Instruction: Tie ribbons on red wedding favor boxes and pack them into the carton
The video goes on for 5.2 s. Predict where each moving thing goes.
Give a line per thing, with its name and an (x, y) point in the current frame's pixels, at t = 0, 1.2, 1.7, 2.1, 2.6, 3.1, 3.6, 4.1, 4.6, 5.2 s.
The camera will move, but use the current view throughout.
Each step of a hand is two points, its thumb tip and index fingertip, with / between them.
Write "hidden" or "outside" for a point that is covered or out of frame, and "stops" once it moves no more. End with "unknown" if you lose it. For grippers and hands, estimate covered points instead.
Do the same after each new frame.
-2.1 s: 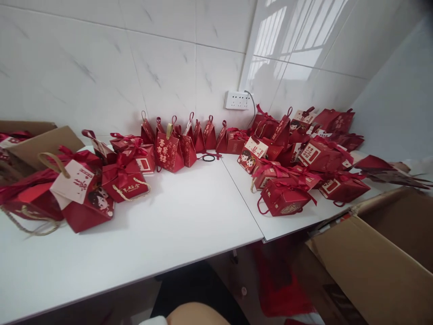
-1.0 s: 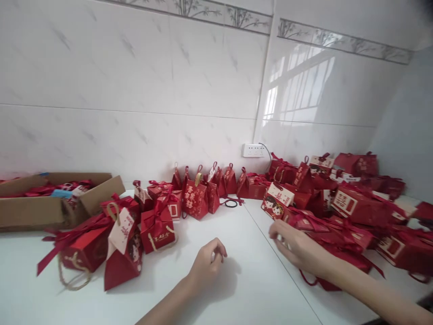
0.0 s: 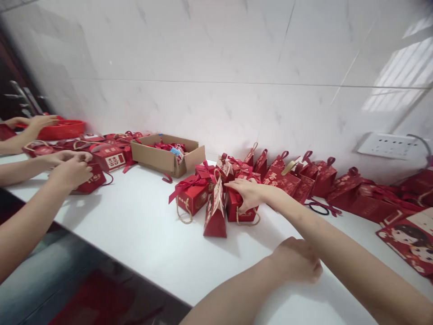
red favor box with ribbon bow, gold emblem and gold rope handles: (242, 204) (280, 231) (299, 244) (304, 248) (309, 251) (307, 251) (307, 247) (304, 250) (307, 253) (302, 254)
left hand: (320, 264)/(333, 254) (265, 197)/(266, 197) (291, 226)/(277, 229) (291, 225)/(282, 225) (298, 241)/(291, 241) (309, 249)/(299, 250) (325, 273)/(314, 272) (285, 217)/(281, 213) (297, 228)/(284, 229) (293, 230)/(284, 232)
right hand: (240, 213)/(224, 186) (315, 241)/(315, 267) (327, 238)/(330, 255) (331, 238)/(341, 259) (336, 239)/(332, 256) (312, 265)/(314, 221) (309, 262)/(316, 221) (341, 239)/(315, 221) (328, 233)/(335, 247) (302, 231)/(295, 232)

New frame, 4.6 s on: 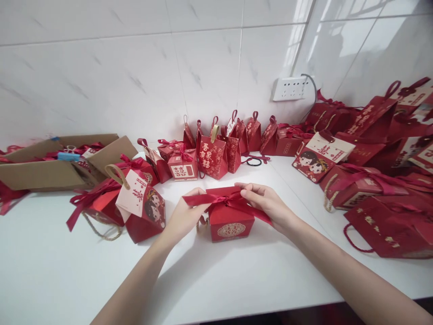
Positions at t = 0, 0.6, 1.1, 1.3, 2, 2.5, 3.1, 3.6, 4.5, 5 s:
left hand: (216, 197)/(207, 204) (213, 201)/(208, 206) (210, 200)/(207, 205) (211, 201)/(220, 201) (222, 209)/(232, 208) (223, 209)/(215, 190) (210, 198)/(203, 210) (213, 209)/(207, 228) (139, 182)/(133, 197) (152, 174)/(146, 184)
right hand: (239, 191)/(249, 199) (217, 200)/(215, 202) (234, 223)/(222, 224) (232, 226)/(221, 225) (239, 197)/(241, 206) (236, 192)/(239, 201) (239, 190)/(242, 198) (243, 207)/(240, 196) (330, 158)/(333, 162) (371, 198)/(374, 199)

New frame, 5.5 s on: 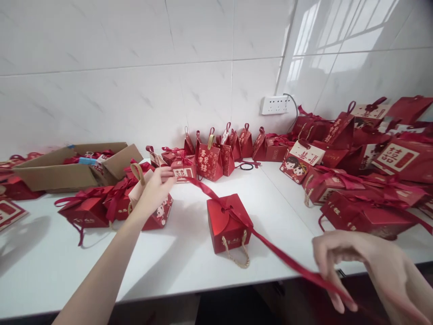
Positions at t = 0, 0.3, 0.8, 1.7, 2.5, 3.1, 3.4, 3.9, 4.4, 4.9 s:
red favor box with ribbon bow, gold emblem and gold rope handles: (229, 223) (230, 225) (229, 237) (232, 241) (231, 245) stops
left hand: (173, 176)/(171, 172) (216, 200)/(219, 198) (218, 220)/(203, 229) (212, 219)/(201, 236) (212, 228)/(208, 229) (221, 205)/(225, 204) (219, 210)/(217, 212) (223, 214)/(218, 227) (222, 215)/(223, 226) (220, 210)/(225, 225)
right hand: (369, 283)/(322, 259) (249, 227)/(254, 241) (251, 223)/(256, 230) (260, 224)/(264, 232) (225, 214)/(222, 207) (227, 219)/(218, 221) (226, 216)/(222, 219) (228, 214)/(227, 213) (235, 217)/(232, 216) (231, 220)/(233, 224)

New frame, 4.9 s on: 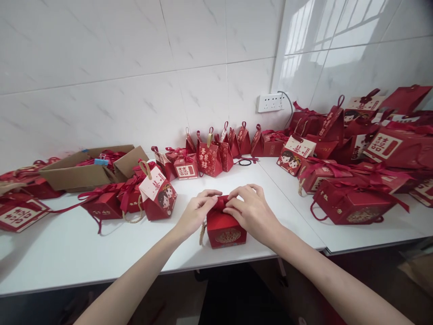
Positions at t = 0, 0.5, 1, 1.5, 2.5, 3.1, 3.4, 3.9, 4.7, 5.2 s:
left hand: (216, 197)/(221, 210) (209, 209)/(209, 214) (210, 220)/(208, 221) (214, 216)/(209, 228) (211, 216)/(206, 231) (208, 219)/(205, 233) (201, 207)/(200, 211) (223, 215)/(227, 213) (224, 216)/(226, 211) (224, 216)/(224, 210)
right hand: (226, 205)/(228, 208) (248, 203)/(238, 209) (247, 202)/(251, 209) (241, 210)/(246, 217) (245, 206)/(250, 210) (248, 208)/(255, 218) (251, 186)/(251, 191) (212, 206)/(211, 210) (236, 202)/(248, 215) (225, 188)/(234, 193)

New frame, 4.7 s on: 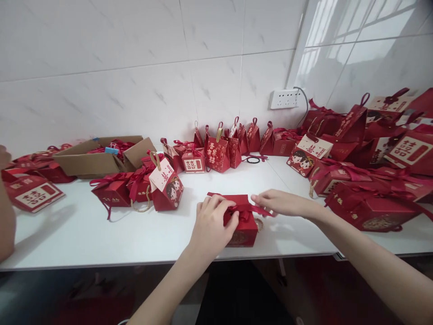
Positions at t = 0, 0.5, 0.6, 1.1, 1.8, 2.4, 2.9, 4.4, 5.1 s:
red favor box with ribbon bow, gold emblem and gold rope handles: (237, 222) (238, 222) (237, 222) (235, 218) (235, 219) (236, 221) (223, 203) (222, 206) (223, 212)
left hand: (232, 212)/(235, 207) (233, 211)/(233, 205) (233, 211)/(233, 206) (211, 200)/(206, 211) (217, 212)/(210, 223) (220, 223)/(212, 216) (188, 192)/(184, 190) (210, 198)/(210, 197) (220, 206)/(224, 196)
right hand: (245, 198)/(257, 212) (235, 183)/(243, 189) (235, 184)/(241, 187) (240, 211)/(253, 223) (251, 203)/(260, 215) (261, 214)/(261, 213) (268, 214)/(268, 229) (224, 216)/(232, 227) (233, 208)/(245, 228)

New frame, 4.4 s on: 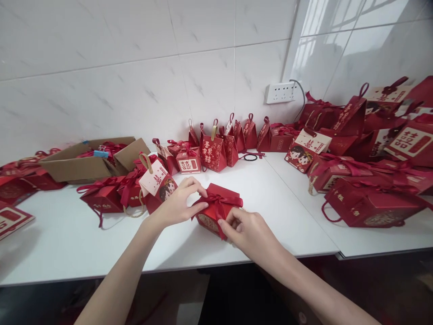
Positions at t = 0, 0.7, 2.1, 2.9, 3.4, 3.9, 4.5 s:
red favor box with ribbon bow, gold emblem and gold rope handles: (218, 210) (219, 216) (222, 223) (224, 224) (224, 224) stops
left hand: (205, 202)/(205, 200) (215, 210)/(219, 199) (218, 209)/(222, 206) (222, 211)/(219, 208) (221, 209)/(214, 213) (201, 200)/(193, 214) (202, 204)/(195, 219)
right hand: (220, 220)/(229, 232) (229, 212)/(242, 233) (215, 248)/(225, 266) (249, 208)/(251, 236) (246, 236)/(265, 255) (229, 192)/(228, 195) (228, 197)/(234, 202)

